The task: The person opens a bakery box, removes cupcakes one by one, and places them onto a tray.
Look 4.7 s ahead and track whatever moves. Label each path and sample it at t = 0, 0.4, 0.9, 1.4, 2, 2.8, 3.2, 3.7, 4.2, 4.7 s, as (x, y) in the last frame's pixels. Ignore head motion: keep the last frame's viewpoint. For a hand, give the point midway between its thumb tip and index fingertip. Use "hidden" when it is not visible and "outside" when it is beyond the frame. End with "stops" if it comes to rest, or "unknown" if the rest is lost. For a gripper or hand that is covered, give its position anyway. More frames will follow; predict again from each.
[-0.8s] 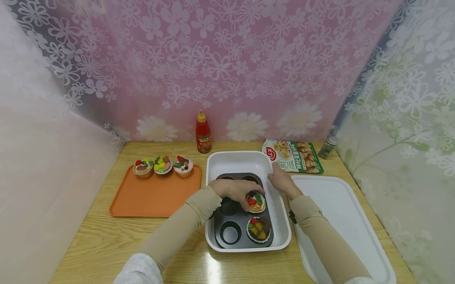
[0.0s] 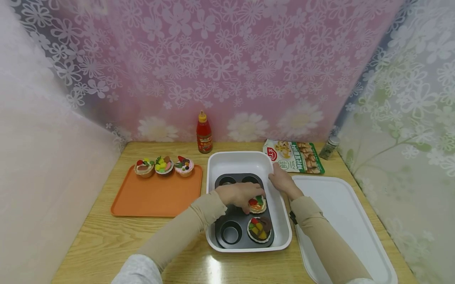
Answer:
beige cupcake with strawberries and green leaf: (257, 203) (257, 203) (258, 202) (257, 196) (251, 186) (238, 180) (221, 173) (191, 172) (163, 179) (147, 182)
left hand: (261, 205) (262, 205) (263, 202) (264, 196) (257, 186) (245, 179) (229, 173) (200, 171) (172, 177) (157, 180)

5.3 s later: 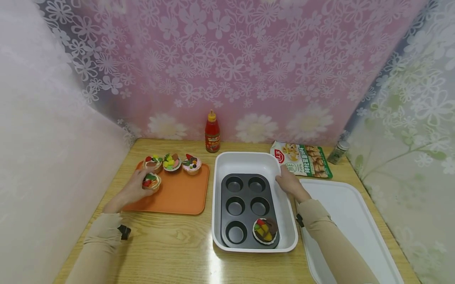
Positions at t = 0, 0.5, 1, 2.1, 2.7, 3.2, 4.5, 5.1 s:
left hand: (161, 180) (159, 181) (164, 158) (249, 164) (268, 184) (275, 207) (274, 233) (274, 234)

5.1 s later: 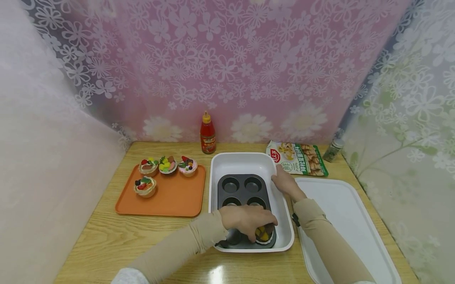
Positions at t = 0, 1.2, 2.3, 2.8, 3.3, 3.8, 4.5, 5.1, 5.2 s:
chocolate cupcake with yellow fruit: (263, 232) (264, 226) (253, 203) (241, 191) (226, 180) (209, 175) (185, 178) (174, 180) (174, 180)
left hand: (270, 234) (271, 229) (262, 203) (251, 189) (235, 179) (218, 173) (194, 176) (184, 177) (183, 177)

